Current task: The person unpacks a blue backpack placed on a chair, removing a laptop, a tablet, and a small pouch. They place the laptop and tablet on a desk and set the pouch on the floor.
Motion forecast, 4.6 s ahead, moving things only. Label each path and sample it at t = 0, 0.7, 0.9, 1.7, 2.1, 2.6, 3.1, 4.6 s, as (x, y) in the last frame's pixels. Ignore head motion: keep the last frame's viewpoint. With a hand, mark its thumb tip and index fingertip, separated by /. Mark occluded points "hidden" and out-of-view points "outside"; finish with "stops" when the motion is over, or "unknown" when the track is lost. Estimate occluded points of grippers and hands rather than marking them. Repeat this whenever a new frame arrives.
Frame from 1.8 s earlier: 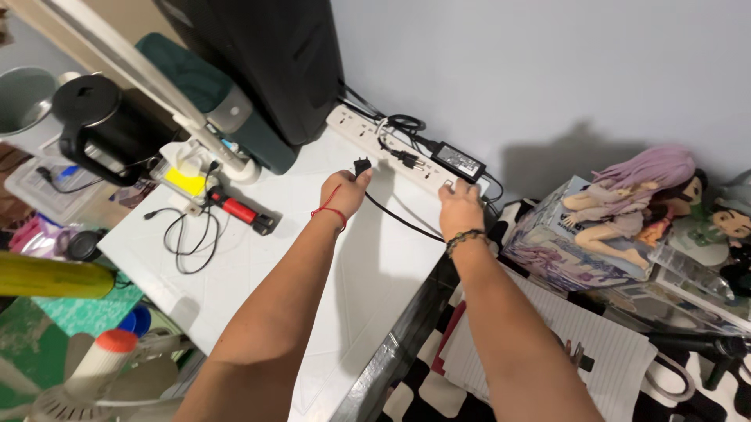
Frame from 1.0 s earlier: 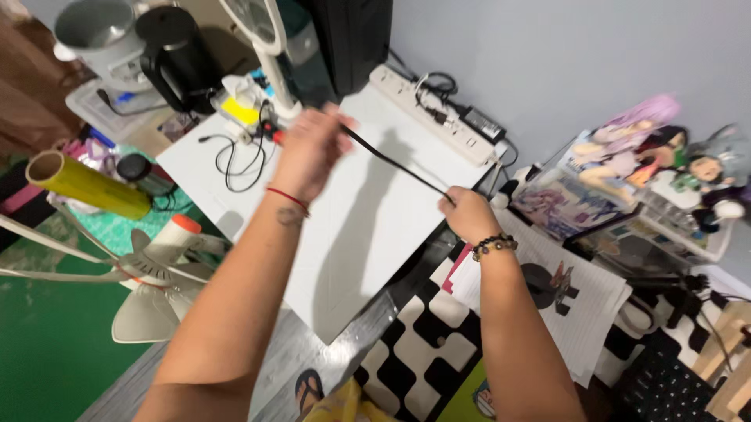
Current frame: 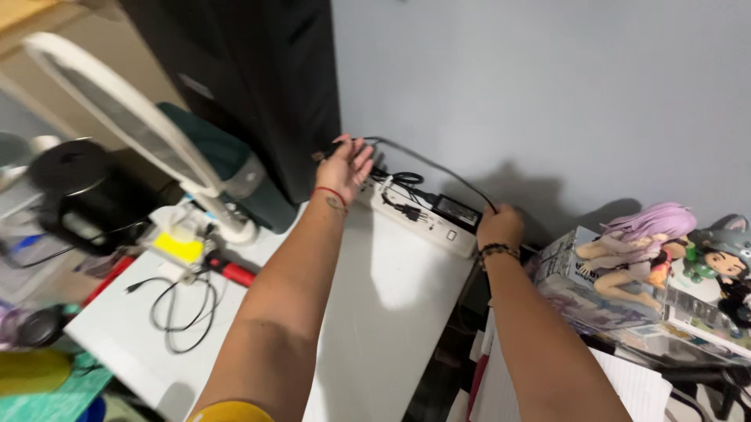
black power cord with plug: (417, 155) (362, 191) (362, 191) (362, 191) (362, 191) (362, 191) (362, 191) hidden
left hand: (346, 145)/(349, 140) (414, 289)/(416, 289) (458, 375)/(464, 367) outside outside outside outside outside
right hand: (489, 210)/(492, 218) (442, 324)/(454, 299) (595, 386)/(603, 366) outside outside outside outside outside

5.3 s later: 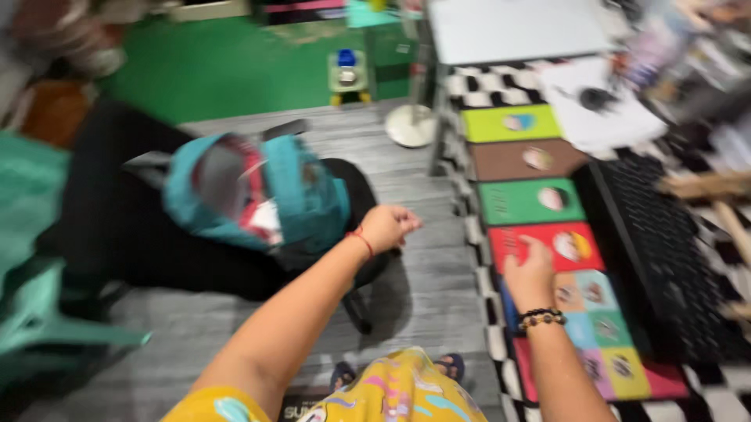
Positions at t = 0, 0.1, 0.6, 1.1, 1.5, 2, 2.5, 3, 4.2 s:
blue backpack: (256, 197) (256, 197) (241, 192) (243, 185) (254, 187) (287, 212) (292, 225) (272, 210) (257, 184)
left hand: (416, 224)/(416, 225) (373, 235)/(377, 236) (244, 231)/(245, 231) (240, 189)/(240, 192) (228, 179)/(229, 179) (298, 264)/(304, 270) (295, 260)/(299, 268) (281, 248)/(296, 246) (257, 160)/(256, 167)
right hand: (510, 253)/(522, 236) (449, 246)/(456, 226) (272, 228)/(268, 222) (247, 172)/(259, 171) (226, 148)/(229, 149) (296, 145)/(290, 148) (283, 160)/(285, 158) (249, 150)/(249, 150) (262, 194)/(263, 189)

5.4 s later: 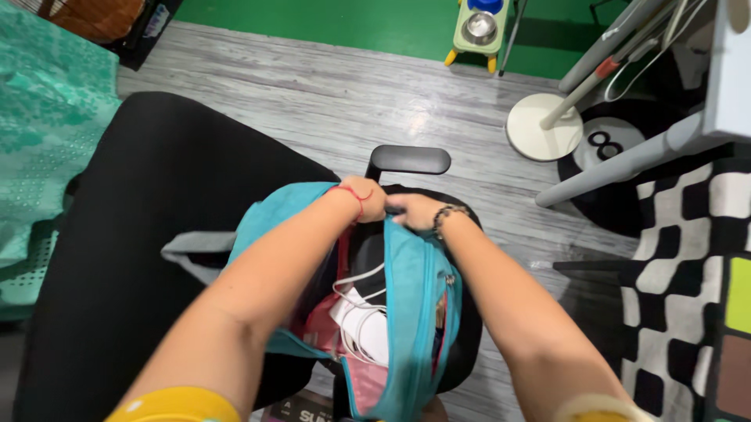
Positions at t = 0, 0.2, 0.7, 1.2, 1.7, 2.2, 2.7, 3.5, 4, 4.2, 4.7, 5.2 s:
blue backpack: (358, 299) (360, 300) (351, 294) (350, 313) (392, 307) (397, 316) (398, 299) (389, 290) (395, 296) (391, 309) (399, 354) (379, 334)
left hand: (378, 213)/(371, 212) (376, 212)/(372, 209) (367, 212)/(363, 207) (283, 292)/(237, 268) (404, 287)/(392, 271) (437, 316)/(409, 269) (407, 284)/(393, 263) (378, 293)/(361, 271) (382, 303)/(369, 278) (382, 302)/(373, 279) (377, 333)/(353, 290) (353, 356)/(338, 364)
right hand: (391, 223)/(376, 205) (388, 219)/(380, 204) (394, 207)/(397, 206) (425, 345)/(454, 315) (412, 271)/(413, 252) (442, 272)/(431, 265) (402, 367)/(402, 363) (402, 349)/(400, 348) (393, 363)/(394, 362) (383, 385)/(382, 388) (369, 367)/(372, 373) (337, 366)/(344, 366)

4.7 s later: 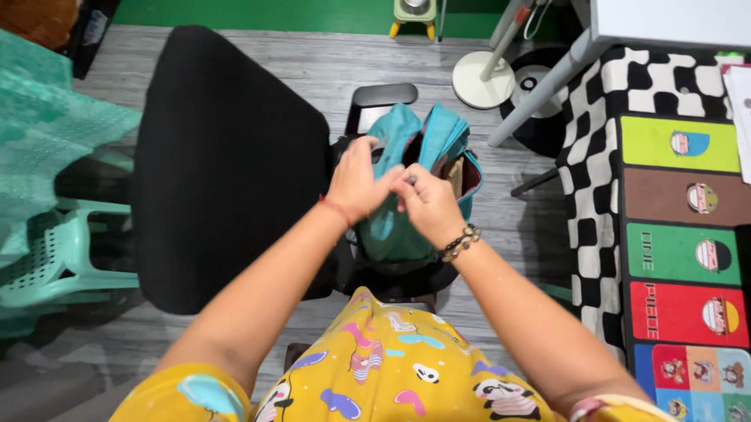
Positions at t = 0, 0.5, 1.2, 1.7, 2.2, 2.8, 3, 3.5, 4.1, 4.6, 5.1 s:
blue backpack: (417, 176) (400, 170) (380, 190) (373, 179) (362, 184) (355, 179) (352, 176) (355, 190) (367, 182) (362, 183) (356, 180)
left hand: (399, 167)/(375, 144) (381, 201)/(371, 209) (367, 228)/(354, 232) (358, 129)/(353, 131) (350, 157)/(341, 165) (342, 148)/(334, 144) (362, 144)/(367, 104) (386, 142)/(375, 136) (388, 139)/(375, 135) (356, 172)/(303, 131) (323, 177)/(298, 147)
right hand: (398, 185)/(400, 192) (376, 188)/(380, 191) (396, 86)/(398, 99) (373, 76)/(376, 86) (379, 108)/(385, 123) (401, 127)/(406, 138) (398, 166)/(403, 157) (388, 163)/(392, 161) (394, 239)/(396, 240) (392, 167)/(393, 152) (364, 138)/(365, 128)

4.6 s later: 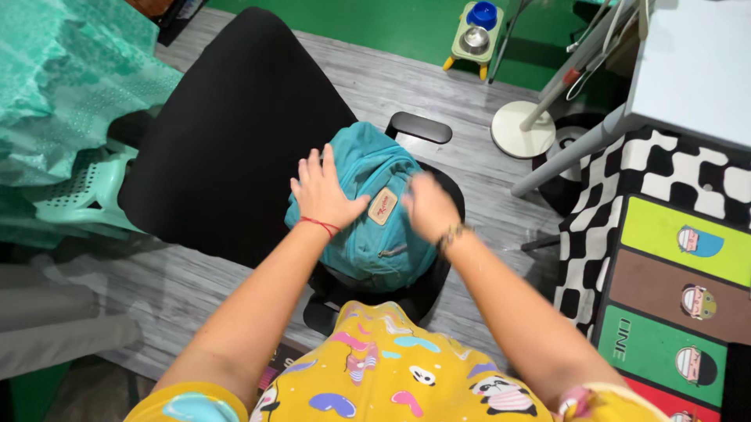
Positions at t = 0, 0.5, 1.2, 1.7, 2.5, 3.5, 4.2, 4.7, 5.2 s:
blue backpack: (370, 209) (367, 203) (367, 209) (373, 214) (377, 204) (374, 203) (376, 200) (373, 203) (386, 206)
left hand: (366, 196)/(326, 145) (335, 193)/(318, 158) (334, 197)/(312, 169) (355, 154)/(321, 137) (358, 141)/(354, 129) (356, 140)/(354, 129) (355, 141)/(353, 133) (368, 148)/(366, 133) (374, 147)/(374, 122)
right hand: (405, 200)/(410, 185) (385, 164)/(389, 155) (396, 169)/(395, 160) (422, 183)/(411, 176) (418, 162)/(414, 159) (419, 165)/(416, 158) (396, 150)/(403, 150) (362, 200)/(370, 200) (337, 262)/(344, 257)

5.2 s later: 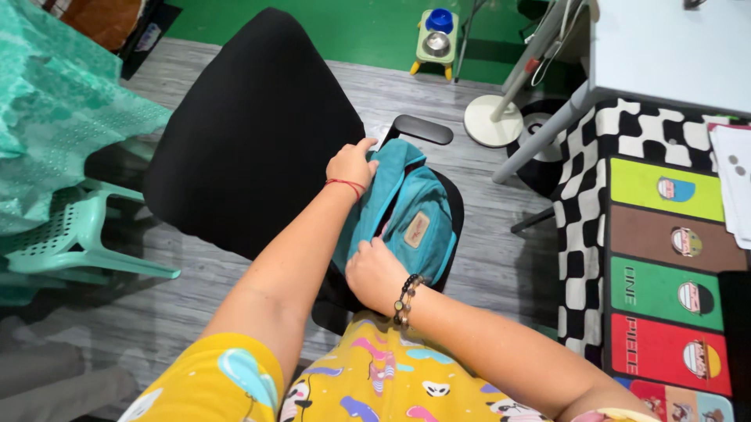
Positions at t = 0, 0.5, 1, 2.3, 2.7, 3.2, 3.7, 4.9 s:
blue backpack: (399, 217) (390, 232) (385, 233) (335, 224) (353, 246) (343, 236) (343, 245) (347, 250)
silver laptop: hidden hidden (207, 225) (207, 225) (207, 225) (207, 225) (283, 207) (312, 215)
left hand: (379, 162)/(375, 139) (354, 214)/(338, 175) (329, 174)/(323, 169) (285, 240)/(282, 244) (271, 230)/(264, 232) (277, 191)/(275, 177) (281, 188)/(289, 184) (293, 231)/(286, 216)
right hand: (361, 276)/(367, 271) (369, 281)/(377, 250) (381, 271)/(391, 266) (328, 288)/(326, 286) (372, 347)/(372, 345) (332, 314)/(355, 308) (360, 199)/(353, 186) (383, 205)/(386, 196)

